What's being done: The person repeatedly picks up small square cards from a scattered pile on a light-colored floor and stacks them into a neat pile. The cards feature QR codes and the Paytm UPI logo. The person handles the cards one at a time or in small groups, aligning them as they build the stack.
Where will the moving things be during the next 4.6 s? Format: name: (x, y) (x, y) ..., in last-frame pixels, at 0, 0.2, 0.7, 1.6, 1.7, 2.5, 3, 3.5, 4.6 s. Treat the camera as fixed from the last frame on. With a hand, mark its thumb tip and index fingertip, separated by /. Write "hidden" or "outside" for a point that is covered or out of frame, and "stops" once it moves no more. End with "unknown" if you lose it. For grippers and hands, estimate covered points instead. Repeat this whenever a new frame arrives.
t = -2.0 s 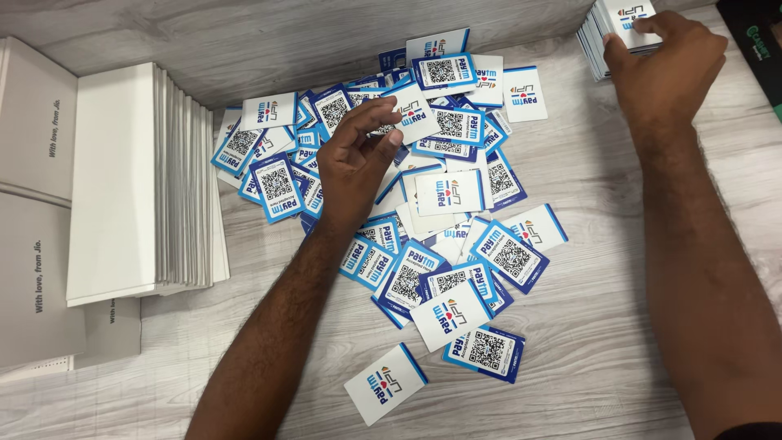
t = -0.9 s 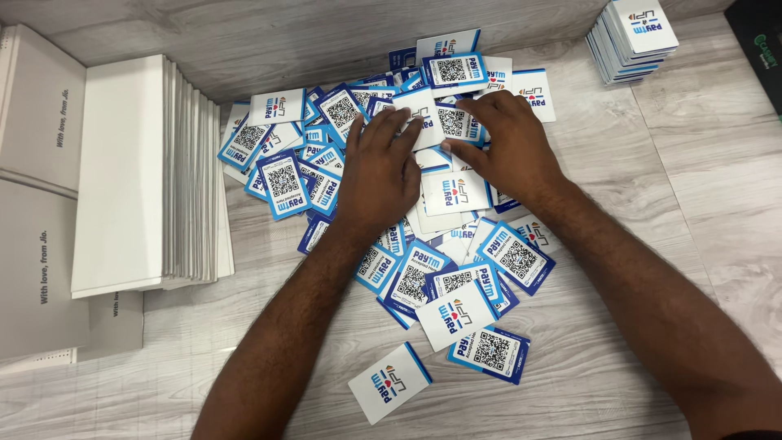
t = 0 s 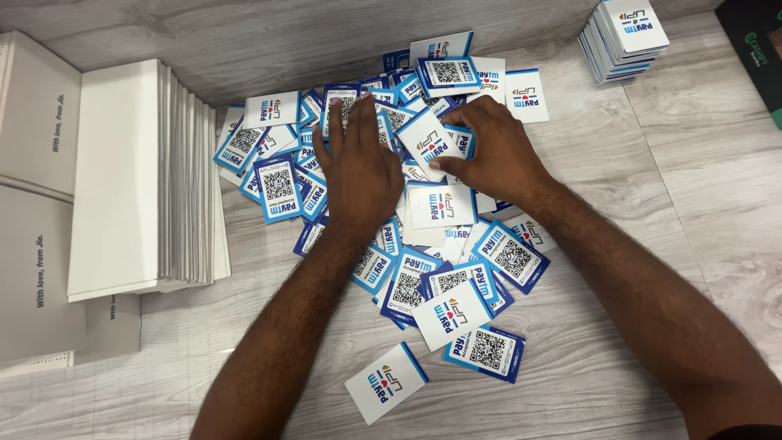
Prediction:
bunch of Paytm cards, white logo face: (429, 142) (430, 138) (430, 133) (438, 124) (432, 128) (443, 105) (413, 138) (420, 160) (658, 11)
left hand: (384, 151)/(366, 101) (388, 154)/(373, 101) (408, 157)/(385, 98) (392, 135)/(383, 91) (391, 134)/(388, 91) (397, 135)/(377, 92) (406, 141)/(378, 83) (414, 154)/(406, 97) (397, 135)/(395, 100)
right hand: (434, 168)/(448, 122) (435, 161)/(448, 117) (435, 159)/(446, 111) (440, 135)/(437, 105) (434, 140)/(432, 110) (461, 119)/(455, 86) (416, 178)/(420, 136) (421, 212)/(424, 158) (635, 35)/(662, 18)

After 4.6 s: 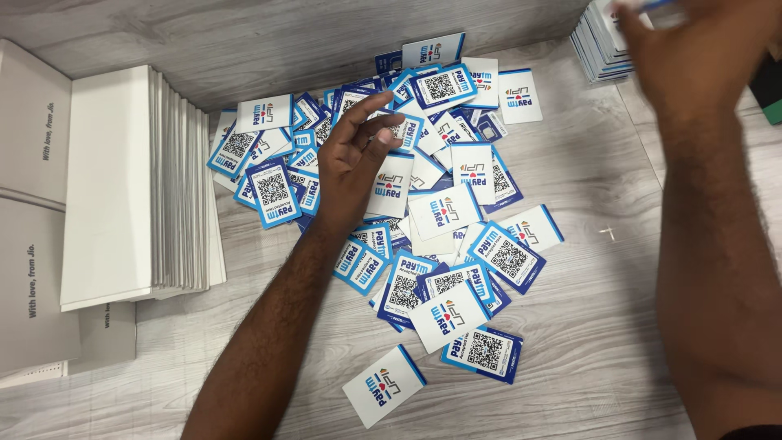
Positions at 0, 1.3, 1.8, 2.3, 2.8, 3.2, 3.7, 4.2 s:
bunch of Paytm cards, white logo face: (648, 6) (629, 18) stops
bunch of Paytm QR and logo cards: (389, 186) (393, 183) (397, 145) (403, 142) (435, 131) (426, 145) (419, 143) (427, 115)
left hand: (389, 136)/(386, 101) (388, 169)/(362, 84) (408, 180)/(377, 84) (418, 175)/(376, 88) (410, 155)/(378, 93) (399, 155)/(408, 114) (394, 154)/(398, 109) (395, 130)/(378, 98)
right hand: (625, 31)/(651, 13) (452, 164)/(474, 105) (424, 161)/(439, 119) (422, 152)/(428, 122) (445, 138)/(452, 118) (430, 157)/(428, 123) (430, 148)/(424, 114) (435, 133)/(440, 116)

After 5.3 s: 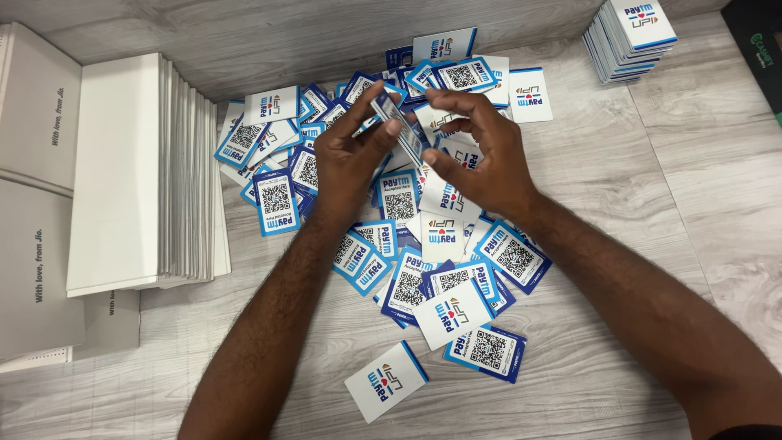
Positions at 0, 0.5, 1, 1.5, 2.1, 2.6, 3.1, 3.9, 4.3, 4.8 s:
bunch of Paytm QR and logo cards: (398, 128) (489, 41) (661, 17) (653, 16) (641, 14) stops
bunch of blue Paytm QR cards: hidden hidden (468, 74) (468, 74) (457, 110) (449, 129) (438, 142) (443, 140) (427, 137) (418, 140)
left hand: (395, 128)/(384, 87) (400, 133)/(374, 83) (400, 128)/(401, 110) (371, 136)/(378, 115) (400, 155)/(394, 126) (409, 156)/(389, 105) (400, 168)/(392, 96) (406, 164)/(387, 94) (410, 165)/(381, 85) (410, 156)/(404, 106)
right hand: (418, 169)/(429, 103) (488, 103)/(502, 67) (645, 36)/(672, 24) (561, 47)/(576, 33) (444, 144)/(451, 116) (430, 156)/(439, 95) (428, 168)/(427, 106) (430, 169)/(430, 108) (423, 171)/(428, 106) (423, 166)/(420, 108)

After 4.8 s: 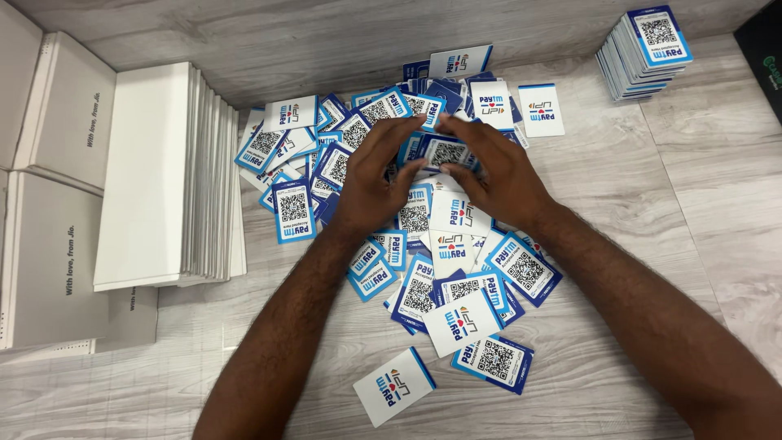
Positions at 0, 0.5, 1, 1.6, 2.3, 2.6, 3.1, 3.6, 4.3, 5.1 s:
bunch of blue Paytm QR cards: (440, 152) (440, 139) (429, 150) (441, 162) (442, 167) (440, 162) (422, 135) (700, 19) (662, 37) (662, 37)
left hand: (428, 167)/(425, 118) (410, 146)/(405, 106) (422, 143)/(419, 109) (429, 154)/(434, 130) (437, 169)/(433, 120) (438, 171)/(425, 107) (427, 155)/(409, 103) (420, 155)/(410, 114) (415, 155)/(414, 124) (394, 170)/(409, 126)
right hand: (441, 176)/(440, 121) (466, 147)/(456, 120) (436, 198)/(439, 154) (437, 216)/(442, 165) (442, 212)/(447, 147) (437, 214)/(446, 126) (443, 178)/(443, 146) (663, 54)/(697, 30) (641, 61)/(681, 37) (456, 230)/(474, 164)

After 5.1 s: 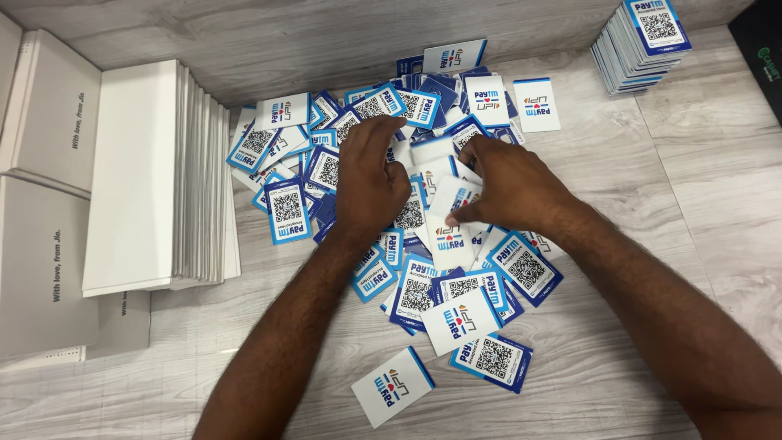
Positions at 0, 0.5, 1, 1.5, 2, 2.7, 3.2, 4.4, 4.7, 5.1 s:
bunch of Paytm QR and logo cards: (453, 205) (440, 139) (436, 151) (445, 129) (426, 149) (423, 138) (453, 130) (664, 26) stops
left hand: (387, 165)/(402, 120) (408, 154)/(420, 117) (407, 155)/(426, 109) (419, 146)/(403, 102) (416, 150)/(416, 106) (419, 149)/(406, 93) (418, 145)/(388, 85) (413, 142)/(417, 122) (394, 130)/(398, 109) (371, 189)/(359, 118)
right hand: (452, 226)/(469, 158) (462, 156)/(464, 124) (460, 163)/(449, 126) (457, 148)/(455, 121) (429, 206)/(430, 167) (433, 186)/(448, 124) (475, 163)/(483, 136) (646, 52)/(689, 28) (652, 56)/(727, 12) (517, 105)/(541, 88)

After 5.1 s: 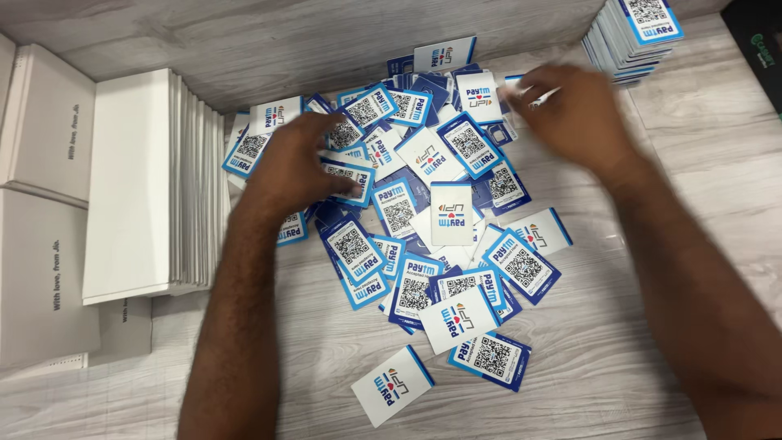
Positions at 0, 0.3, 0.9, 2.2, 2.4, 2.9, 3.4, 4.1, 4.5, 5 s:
bunch of Paytm cards, white logo face: (429, 158) (422, 156) (447, 131) (435, 137) (440, 125) (411, 150) (419, 166) (404, 137) (477, 91) (677, 6)
left hand: (362, 190)/(349, 121) (391, 185)/(378, 125) (393, 158)/(382, 120) (382, 139)/(376, 104) (393, 144)/(393, 115) (409, 151)/(405, 106) (414, 162)/(415, 116) (402, 150)/(390, 102) (408, 152)/(376, 89) (402, 150)/(402, 123)
right hand: (504, 102)/(528, 85) (436, 172)/(469, 124) (451, 140)/(460, 118) (455, 138)/(446, 113) (459, 134)/(453, 110) (417, 200)/(420, 147) (419, 215)/(427, 127) (423, 178)/(426, 145) (486, 131)/(497, 96) (661, 35)/(685, 16)

